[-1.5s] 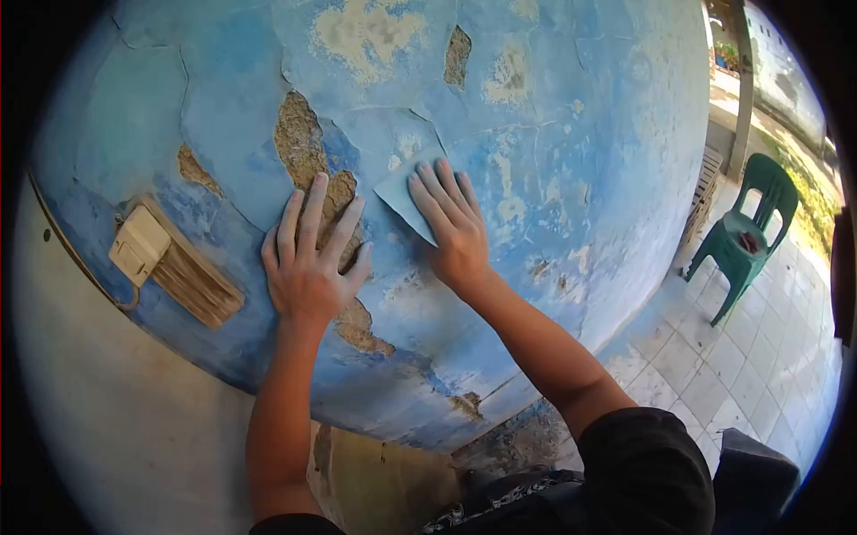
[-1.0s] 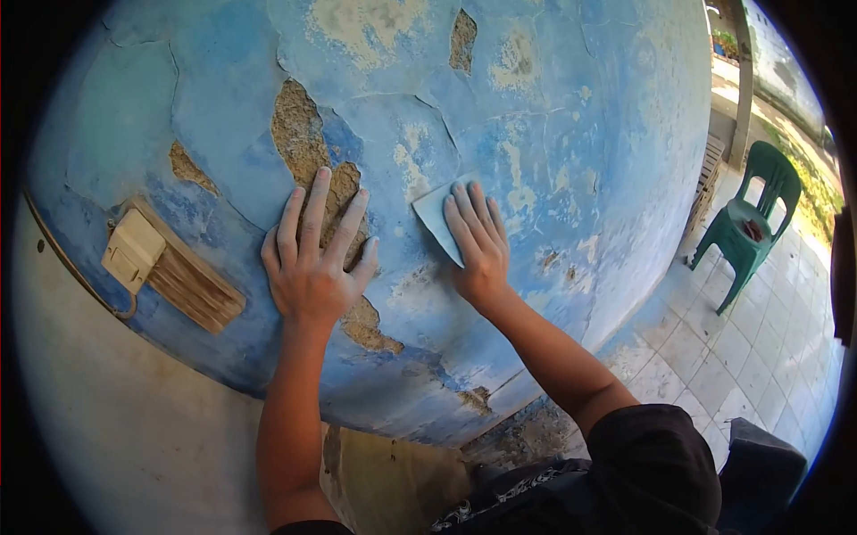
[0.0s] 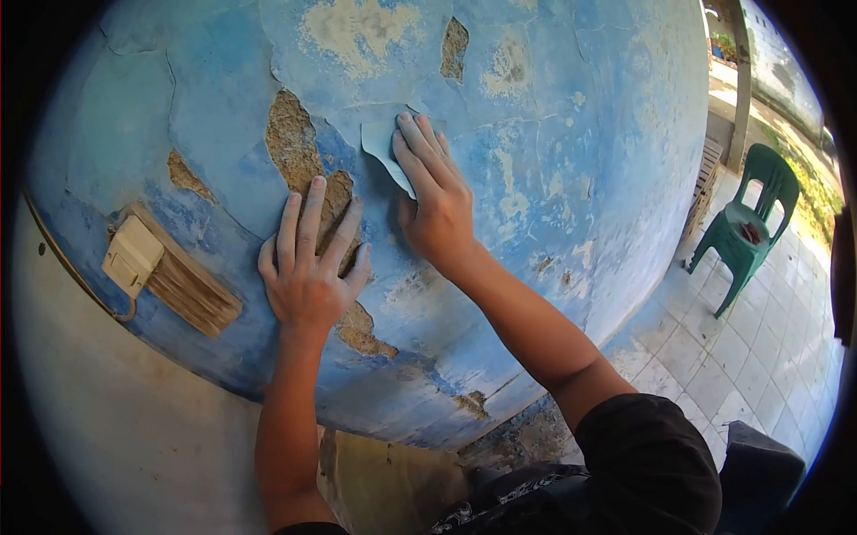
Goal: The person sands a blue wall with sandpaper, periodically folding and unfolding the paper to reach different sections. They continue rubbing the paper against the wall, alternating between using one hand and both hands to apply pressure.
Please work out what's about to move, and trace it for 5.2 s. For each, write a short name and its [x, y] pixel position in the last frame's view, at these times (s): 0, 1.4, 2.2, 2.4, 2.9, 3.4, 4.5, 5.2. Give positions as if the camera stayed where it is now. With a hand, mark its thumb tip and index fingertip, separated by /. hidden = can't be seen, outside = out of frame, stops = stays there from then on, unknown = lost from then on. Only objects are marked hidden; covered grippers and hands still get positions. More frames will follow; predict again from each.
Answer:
light blue dusty sandpaper sheet: [394, 152] [492, 298] [517, 329] [520, 324] [531, 320] [516, 323] [508, 352] [508, 375]
left hand: [355, 242]/[355, 201] [450, 311]/[440, 289] [487, 335]/[488, 337] [495, 329]/[494, 329] [519, 339]/[512, 323] [489, 325]/[496, 339] [490, 352]/[497, 361] [505, 345]/[500, 355]
right hand: [410, 183]/[397, 139] [505, 287]/[491, 284] [509, 332]/[513, 343] [519, 322]/[526, 328] [536, 318]/[527, 323] [520, 333]/[517, 350] [505, 357]/[513, 358] [512, 358]/[520, 371]

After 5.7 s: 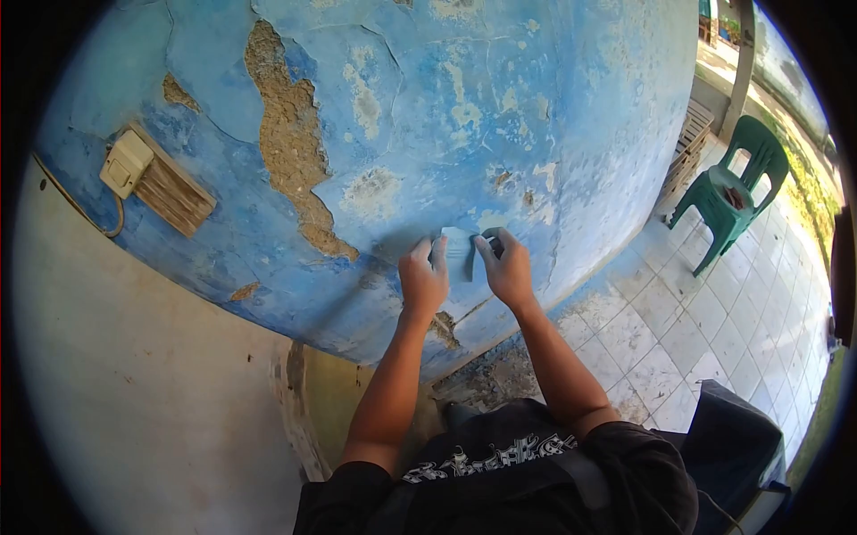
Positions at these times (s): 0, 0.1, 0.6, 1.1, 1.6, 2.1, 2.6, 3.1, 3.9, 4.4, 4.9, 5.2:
light blue dusty sandpaper sheet: [457, 254] [448, 243] [462, 229] [442, 254] [441, 259] [446, 269] [445, 227] [445, 229] [421, 169] [361, 103] [379, 88] [377, 98]
left hand: [445, 242]/[442, 249] [438, 241]/[439, 234] [455, 241]/[431, 206] [434, 226]/[441, 226] [431, 228]/[434, 254] [431, 236]/[431, 264] [418, 221]/[425, 222] [409, 203]/[400, 180] [395, 200]/[381, 176] [300, 157]/[300, 113] [308, 171]/[307, 142] [313, 176]/[320, 148]
right hand: [474, 241]/[481, 251] [486, 230]/[489, 236] [488, 218]/[465, 225] [455, 227]/[459, 247] [444, 261]/[452, 275] [456, 251]/[470, 270] [457, 253]/[446, 229] [447, 229]/[442, 229] [413, 175]/[406, 176] [382, 114]/[353, 88] [391, 99]/[368, 75] [391, 104]/[367, 85]

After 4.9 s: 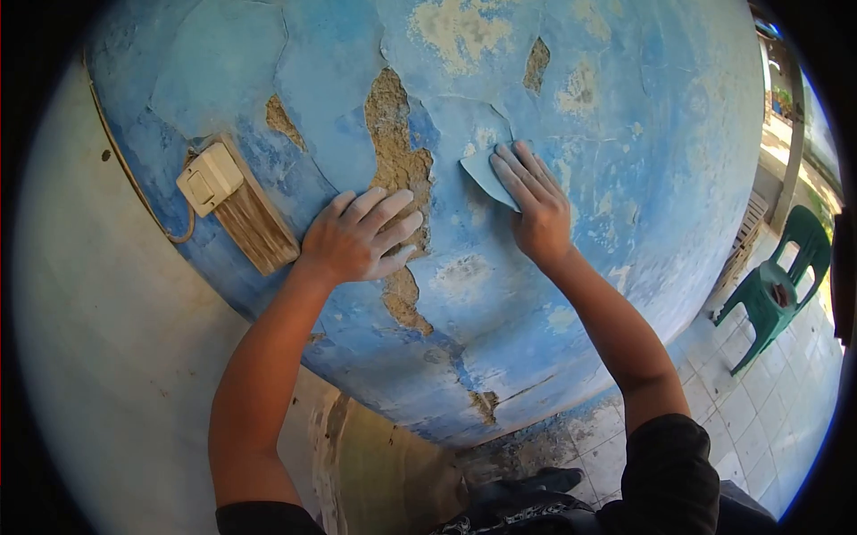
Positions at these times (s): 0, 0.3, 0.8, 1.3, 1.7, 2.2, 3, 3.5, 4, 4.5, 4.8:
light blue dusty sandpaper sheet: [495, 177] [492, 186] [503, 191] [494, 210] [500, 197] [483, 210] [488, 192] [494, 192] [499, 188] [499, 186] [492, 184]
left hand: [407, 244]/[415, 216] [411, 249]/[426, 225] [408, 272]/[450, 241] [415, 265]/[448, 236] [418, 260]/[435, 236] [417, 256]/[432, 233] [415, 255]/[441, 227] stops
right hand: [504, 189]/[489, 161] [504, 195]/[486, 171] [505, 207]/[488, 188] [510, 215]/[489, 199] [513, 209]/[493, 184] [494, 217]/[477, 198] [505, 211]/[483, 182] [512, 210]/[486, 182] [518, 201]/[500, 170] [519, 195]/[497, 170] [505, 202]/[492, 172]

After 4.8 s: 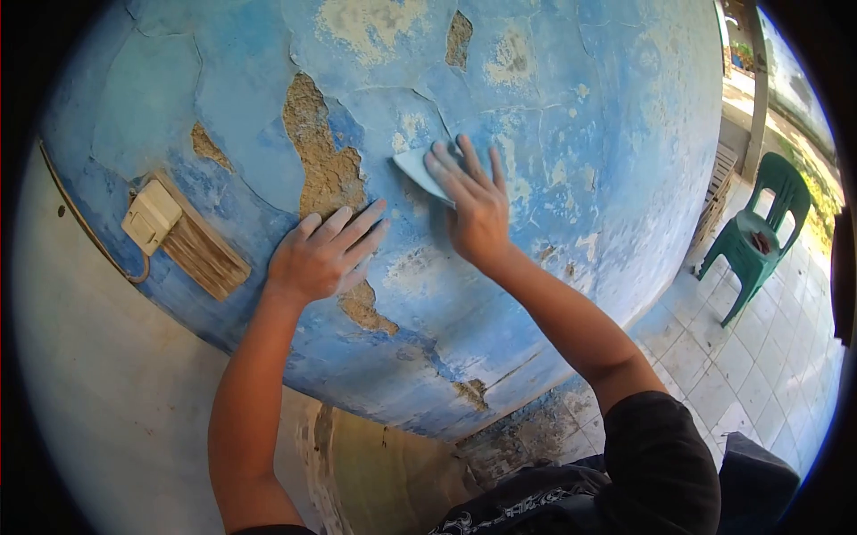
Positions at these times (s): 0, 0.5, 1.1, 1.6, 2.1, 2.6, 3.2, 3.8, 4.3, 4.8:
light blue dusty sandpaper sheet: [428, 171] [427, 158] [413, 156] [413, 167] [410, 180] [410, 165] [411, 146] [434, 193] [438, 188] [430, 183]
right hand: [446, 188]/[426, 159] [443, 172]/[426, 143] [435, 162]/[414, 140] [441, 182]/[427, 145] [424, 201]/[405, 159] [411, 190]/[413, 146] [413, 175]/[408, 132] [440, 210]/[427, 178] [442, 204]/[430, 175] [435, 200]/[423, 166]

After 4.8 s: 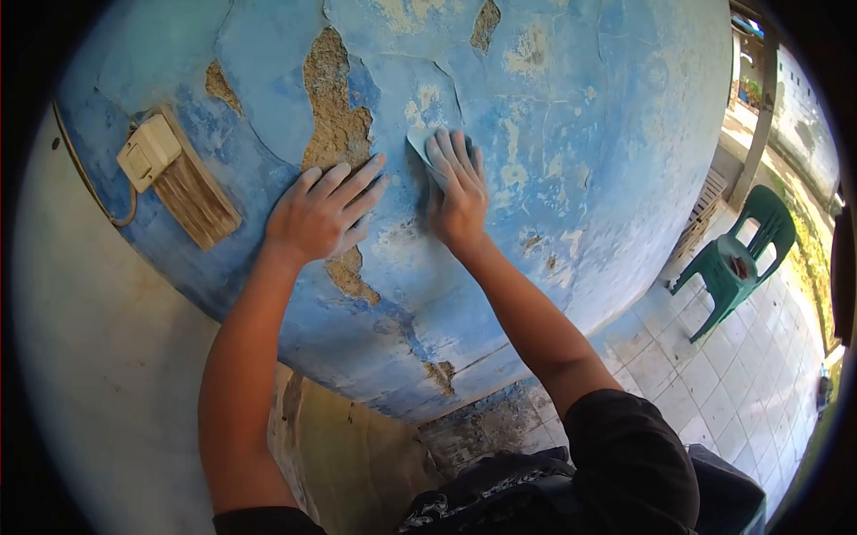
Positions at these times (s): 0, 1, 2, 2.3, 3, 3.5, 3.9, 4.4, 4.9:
light blue dusty sandpaper sheet: [434, 155] [528, 250] [559, 249] [569, 195] [505, 115] [515, 118] [496, 131] [494, 143] [497, 123]
left hand: [357, 216]/[381, 185] [498, 254]/[490, 252] [541, 246]/[532, 247] [492, 215]/[489, 184] [485, 201]/[491, 187] [441, 213]/[455, 193] [445, 213]/[451, 192] [453, 222]/[447, 202] [450, 216]/[433, 215]
right hand: [436, 173]/[430, 138] [536, 272]/[520, 248] [557, 252]/[547, 223] [557, 200]/[548, 195] [500, 129]/[513, 92] [500, 129]/[507, 98] [494, 144]/[496, 109] [505, 158]/[500, 120] [496, 146]/[505, 105]

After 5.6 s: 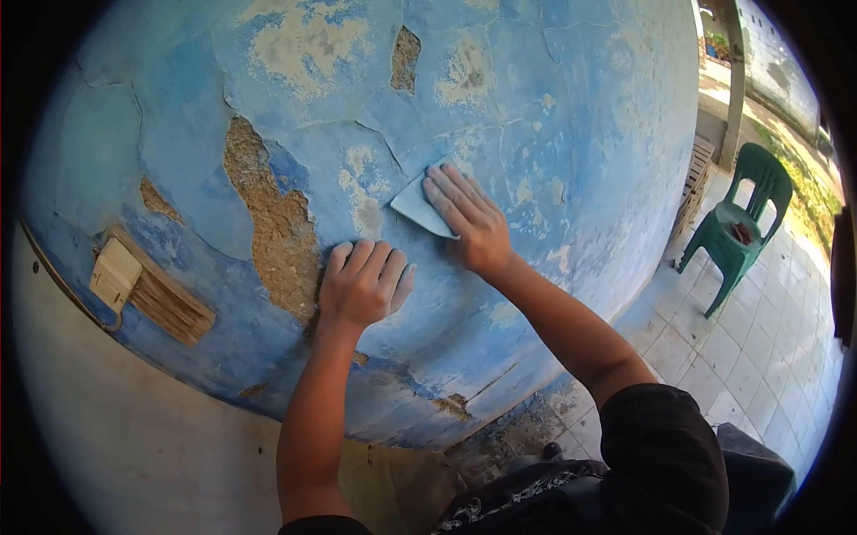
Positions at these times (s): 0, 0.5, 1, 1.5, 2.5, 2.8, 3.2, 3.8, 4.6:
light blue dusty sandpaper sheet: [427, 205] [477, 136] [435, 217] [485, 131] [457, 190] [434, 202] [436, 214] [484, 154] [469, 147]
left hand: [408, 262]/[392, 262] [401, 257]/[391, 252] [395, 235]/[386, 225] [374, 204]/[368, 200] [389, 225]/[393, 191] [387, 222]/[388, 193] [385, 218]/[383, 195] stops
right hand: [451, 214]/[427, 180] [487, 156]/[479, 111] [457, 222]/[431, 203] [494, 146]/[482, 104] [470, 217]/[460, 191] [445, 225]/[431, 190] [456, 224]/[430, 192] [494, 172]/[488, 136] [478, 166]/[471, 130]

